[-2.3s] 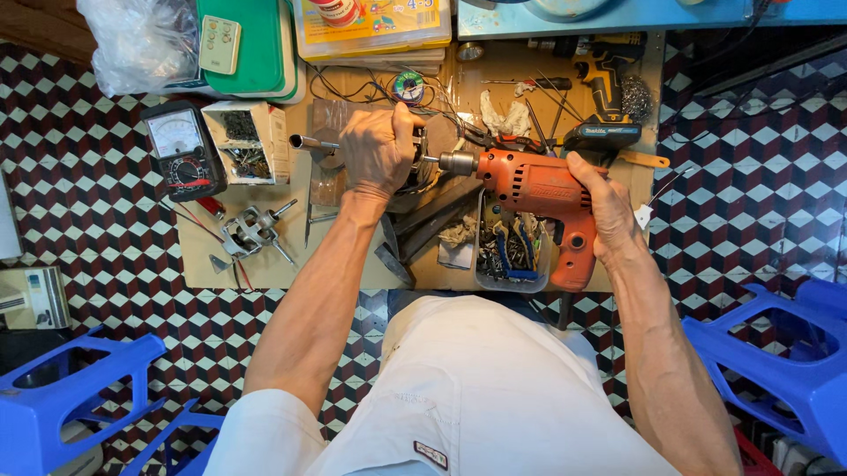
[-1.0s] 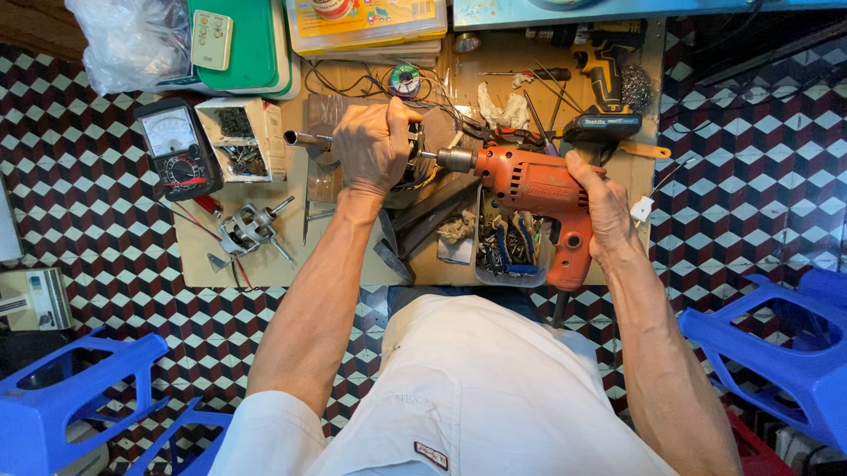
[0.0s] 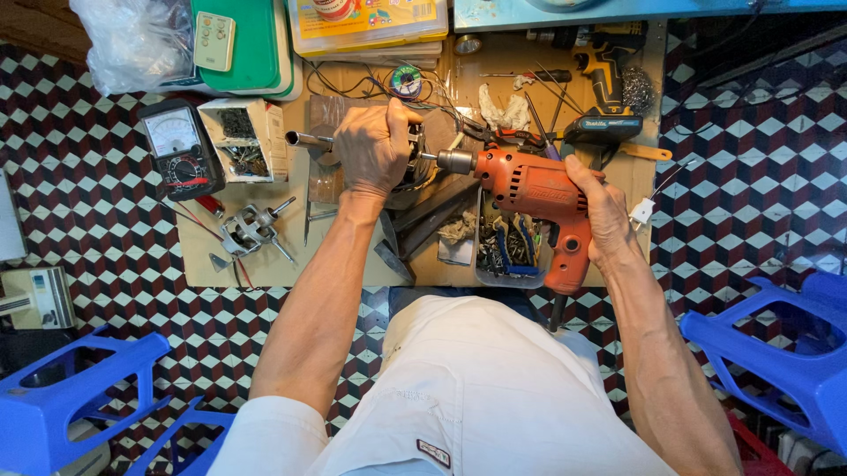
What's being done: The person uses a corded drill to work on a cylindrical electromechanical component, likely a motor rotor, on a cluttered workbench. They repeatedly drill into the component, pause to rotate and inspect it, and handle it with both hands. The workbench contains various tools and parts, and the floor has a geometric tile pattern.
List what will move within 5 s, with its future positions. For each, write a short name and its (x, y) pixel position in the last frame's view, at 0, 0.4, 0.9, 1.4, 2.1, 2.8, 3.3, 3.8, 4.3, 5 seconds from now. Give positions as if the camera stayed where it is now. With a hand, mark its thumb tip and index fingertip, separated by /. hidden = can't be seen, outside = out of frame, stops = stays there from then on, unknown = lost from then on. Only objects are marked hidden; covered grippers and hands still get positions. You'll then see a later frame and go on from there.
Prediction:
orange corded drill: (535, 185) (536, 185) (536, 185) (533, 192) (537, 190) (514, 193) (513, 192) (515, 189) (519, 188) (579, 194)
dark cylindrical fan motor with shaft: (388, 151) (388, 152) (388, 149) (390, 151) (399, 134) stops
left hand: (396, 99)/(417, 120) (397, 101)/(417, 120) (395, 98)/(416, 117) (399, 100)/(416, 124) (483, 210)/(487, 221) (517, 220)/(523, 219) (497, 164)/(503, 158) (467, 118)/(494, 130) (472, 126)/(484, 137) (404, 194)/(410, 193)
right hand: (574, 164)/(554, 173) (575, 161)/(555, 172) (576, 163)/(553, 171) (572, 169)/(553, 174) (576, 172)/(555, 177) (568, 170)/(545, 175) (567, 174)/(546, 175) (564, 180)/(543, 178) (564, 180)/(544, 182) (602, 181)/(577, 191)

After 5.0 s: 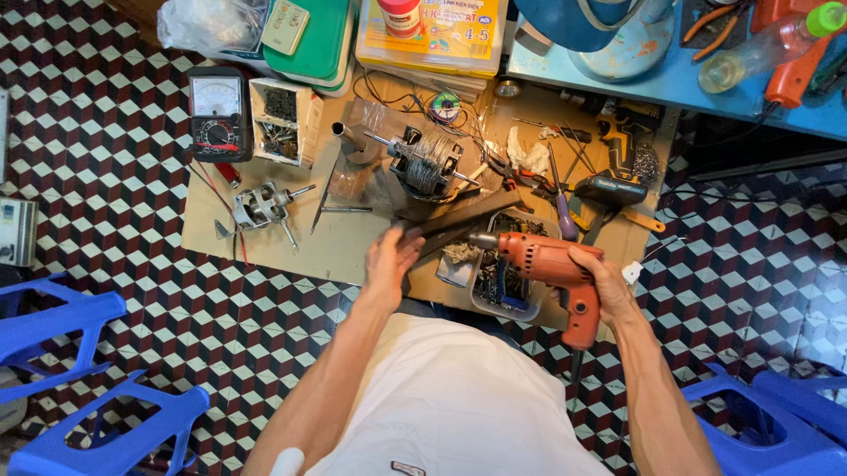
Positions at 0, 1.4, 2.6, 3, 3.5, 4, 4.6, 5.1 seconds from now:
orange corded drill: (551, 262) (529, 243) stops
dark cylindrical fan motor with shaft: (426, 161) (423, 183) (419, 183) (420, 179) (420, 174) (422, 172) (406, 174) (400, 170)
left hand: (398, 227)/(404, 225) (369, 154)/(370, 163) (359, 157)/(369, 154) (358, 154)/(367, 159) (356, 151)/(356, 177) (359, 159)/(354, 180) (343, 170)/(343, 187) (336, 163)/(334, 187)
right hand: (574, 249)/(554, 251) (460, 179)/(459, 210) (457, 190)/(453, 200) (465, 179)/(464, 200) (465, 162)/(462, 190) (471, 159)/(459, 174) (459, 158)/(452, 176) (454, 150)/(452, 182)

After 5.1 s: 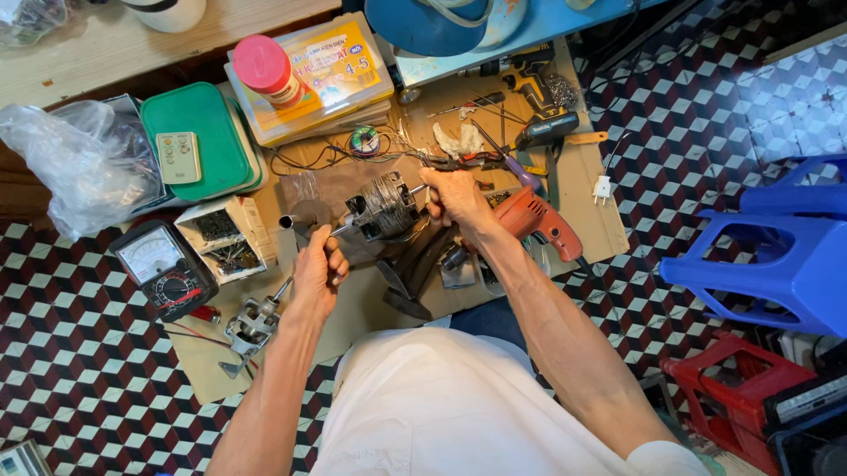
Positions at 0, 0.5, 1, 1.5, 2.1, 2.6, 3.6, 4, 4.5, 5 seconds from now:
dark cylindrical fan motor with shaft: (383, 209) (375, 217) (406, 205) (396, 202) (381, 222) (390, 222) (376, 246) (377, 251) (391, 261) (381, 253)
flat dark metal blade: (553, 177) (553, 177) (577, 181) (613, 194) (461, 204) (437, 192) (415, 194) (425, 258) (450, 243) (396, 237)
left hand: (323, 227)/(330, 248) (317, 237)/(327, 247) (434, 240)/(399, 165) (423, 229)/(392, 169) (417, 235)/(377, 201) (424, 243)/(378, 193) (331, 211)/(382, 214) (337, 209)/(386, 217) (363, 216)/(393, 227) (353, 198)/(384, 206)
right hand: (424, 173)/(434, 202) (458, 178)/(451, 196) (571, 193)/(588, 187) (613, 196)/(607, 201) (465, 230)/(472, 203) (453, 211)/(464, 210) (443, 204)/(448, 195) (438, 270)/(436, 265) (469, 263)/(457, 264) (456, 228)/(448, 221)

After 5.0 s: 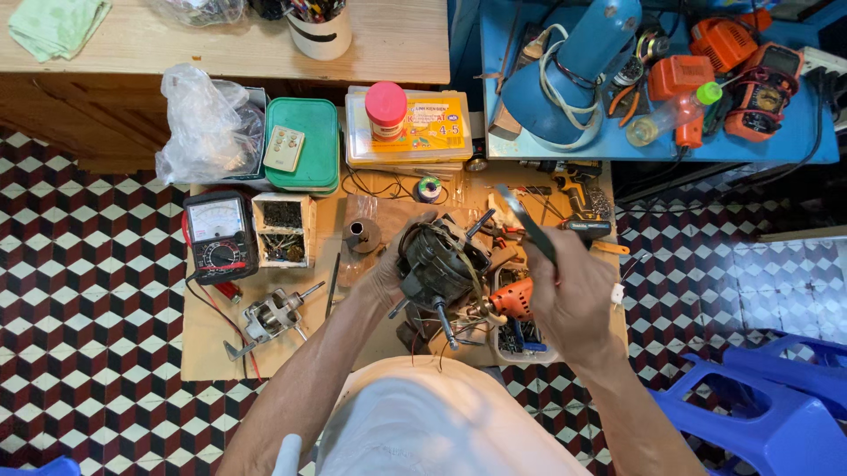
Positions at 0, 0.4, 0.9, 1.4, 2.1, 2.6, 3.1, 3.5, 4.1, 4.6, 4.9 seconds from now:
dark cylindrical fan motor with shaft: (437, 264) (448, 259) (448, 280) (452, 280) (464, 266) (467, 238) (465, 234) (474, 237) (483, 240) (487, 250) (486, 248)
flat dark metal blade: (529, 227) (562, 219) (544, 215) (536, 206) (536, 206) (536, 206) (536, 206) (536, 206) (536, 206) hidden hidden
left hand: (425, 210)/(448, 224) (428, 211)/(454, 219) (433, 244)/(454, 257) (453, 253)/(465, 271) (487, 279)/(465, 243) (458, 211)/(463, 216) (446, 208)/(465, 215) (453, 218)/(471, 218) (471, 225)/(480, 226) (484, 234)/(488, 230) (486, 233)/(488, 232)
right hand: (540, 244)/(534, 238) (553, 233)/(558, 234) (546, 226)/(555, 233) (498, 223)/(491, 238) (500, 217)/(514, 253) (494, 283)/(503, 282) (514, 270)/(513, 285) (524, 281)/(515, 297) (530, 280)/(528, 289) (547, 279)/(546, 318) (530, 286)/(518, 302)

